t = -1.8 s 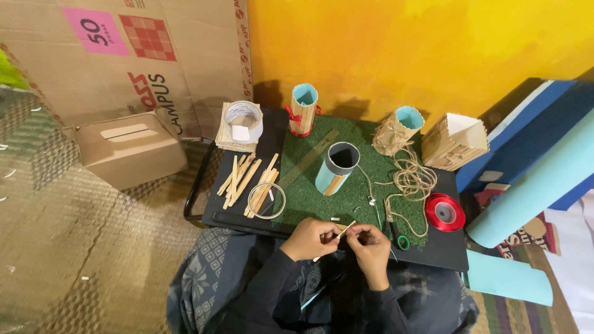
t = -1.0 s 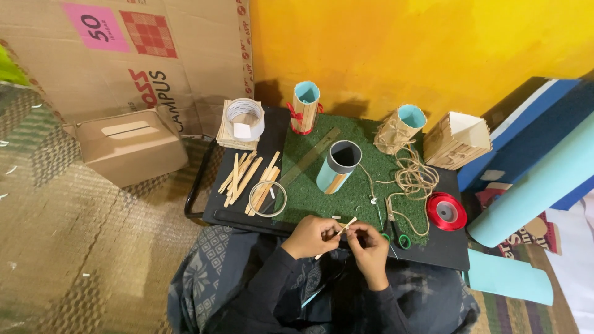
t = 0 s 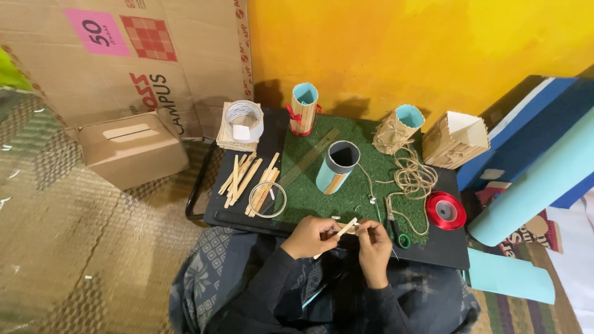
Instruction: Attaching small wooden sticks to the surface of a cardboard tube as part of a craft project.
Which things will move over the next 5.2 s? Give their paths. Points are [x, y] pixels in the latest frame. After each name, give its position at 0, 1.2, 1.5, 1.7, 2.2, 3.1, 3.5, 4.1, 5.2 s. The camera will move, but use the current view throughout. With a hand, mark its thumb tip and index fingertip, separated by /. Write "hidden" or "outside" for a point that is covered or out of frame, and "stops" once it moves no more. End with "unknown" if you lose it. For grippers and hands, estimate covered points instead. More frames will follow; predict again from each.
cardboard tube wrapped in light blue paper: [337, 168] [337, 168] [337, 168] [337, 168] [337, 168] [332, 176] [334, 178] stops
flat wooden craft stick: [335, 238] [336, 237] [336, 236] [338, 232] [365, 206] [340, 196] stops
left hand: [335, 240]/[337, 236] [335, 238]/[341, 232] [336, 237]/[340, 232] [337, 232]/[342, 230] [328, 205]/[334, 201] [330, 174]/[327, 157] [333, 179]/[330, 161] stops
right hand: [360, 230]/[361, 228] [370, 223]/[365, 215] [363, 222]/[361, 215] [356, 226]/[353, 214] [377, 202]/[381, 190] [345, 192]/[354, 183] [344, 191]/[350, 184] stops

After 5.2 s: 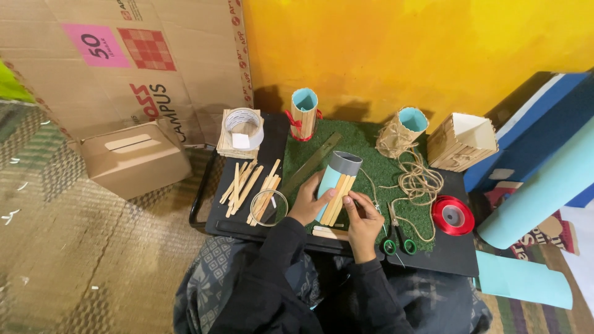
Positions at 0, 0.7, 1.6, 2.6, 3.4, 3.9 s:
cardboard tube wrapped in light blue paper: [337, 187] [337, 186] [335, 183] [322, 176] stops
flat wooden craft stick: [343, 201] [342, 200] [339, 196] [322, 186] stops
left hand: [335, 190]/[333, 168] [335, 190]/[333, 166] [331, 185]/[329, 167] [311, 174]/[310, 157] stops
right hand: [345, 199]/[350, 192] [344, 198]/[350, 191] [341, 196]/[347, 187] [318, 213]/[338, 181] stops

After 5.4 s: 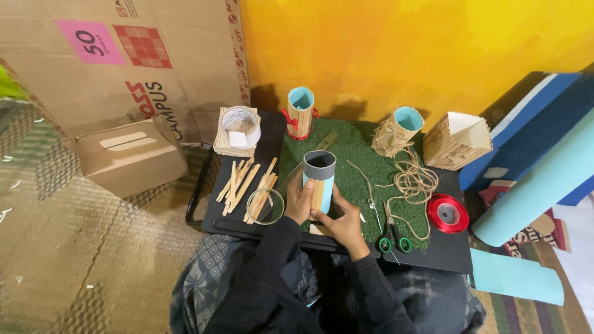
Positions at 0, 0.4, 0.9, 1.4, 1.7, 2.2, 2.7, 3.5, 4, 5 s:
cardboard tube wrapped in light blue paper: [318, 181] [321, 183] [325, 183] [327, 184] [345, 180] [341, 180] stops
flat wooden craft stick: [320, 196] [322, 199] [322, 198] [324, 199] [339, 191] [334, 194] stops
flat wooden craft stick: [324, 229] [324, 229] [324, 229] [324, 229] [324, 229] [324, 229] [336, 235] [341, 237] [341, 232] [338, 225]
left hand: [309, 183]/[313, 164] [316, 192]/[313, 164] [336, 204]/[321, 168] [343, 208]/[324, 172] [337, 199]/[317, 160] [329, 189]/[317, 169] [318, 233]/[317, 229] [321, 238]/[316, 237] [318, 235]/[316, 236] [312, 223]/[316, 219]
right hand: [309, 214]/[331, 182] [310, 213]/[335, 180] [311, 211]/[328, 182] [314, 214]/[327, 186] [325, 205]/[347, 182] [317, 200]/[347, 177] [359, 217]/[384, 198] [371, 233]/[376, 221] [370, 233]/[375, 222] [353, 231]/[358, 229]

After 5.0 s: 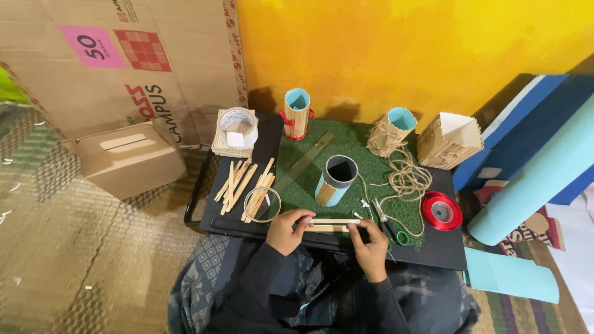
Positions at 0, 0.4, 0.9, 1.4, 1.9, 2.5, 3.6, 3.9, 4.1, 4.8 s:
flat wooden craft stick: [334, 221] [324, 223] [312, 208] [306, 212] [310, 213] [312, 214] [308, 211] [308, 209] [306, 209] [317, 227]
left hand: [309, 219]/[313, 215] [311, 225]/[307, 200] [326, 230]/[326, 227] [318, 221]/[318, 221] [322, 217]/[323, 214] [321, 220]/[323, 219] [320, 218]/[321, 224] [322, 220]/[321, 225] [316, 216]/[317, 222] [320, 237]/[310, 243]
right hand: [349, 227]/[354, 225] [346, 233]/[344, 240] [330, 230]/[327, 237] [327, 225]/[327, 218] [325, 224]/[327, 219] [325, 225]/[328, 226] [333, 223]/[330, 219] [325, 224]/[326, 223] [330, 221]/[329, 221] [348, 213]/[353, 215]

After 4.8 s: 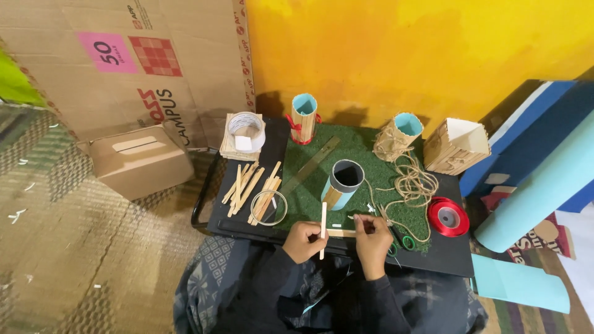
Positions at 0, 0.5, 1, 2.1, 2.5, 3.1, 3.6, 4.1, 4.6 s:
flat wooden craft stick: [323, 231] [327, 235] [327, 242] [321, 248] [320, 248] [321, 250] [320, 252] [322, 248] [327, 239]
left hand: [326, 241]/[316, 247] [326, 246]/[327, 245] [329, 237]/[325, 240] [325, 242]/[325, 239] [325, 242]/[325, 239] [326, 243]/[324, 240] [326, 244]/[324, 241] [325, 242]/[325, 237] [329, 233]/[328, 232]
right hand: [354, 218]/[359, 220] [347, 225]/[351, 215] [338, 232]/[341, 218] [335, 236]/[336, 227] [334, 236]/[336, 227] [333, 235]/[336, 229] [334, 235]/[336, 228] [341, 231]/[344, 226] [356, 216]/[354, 211]

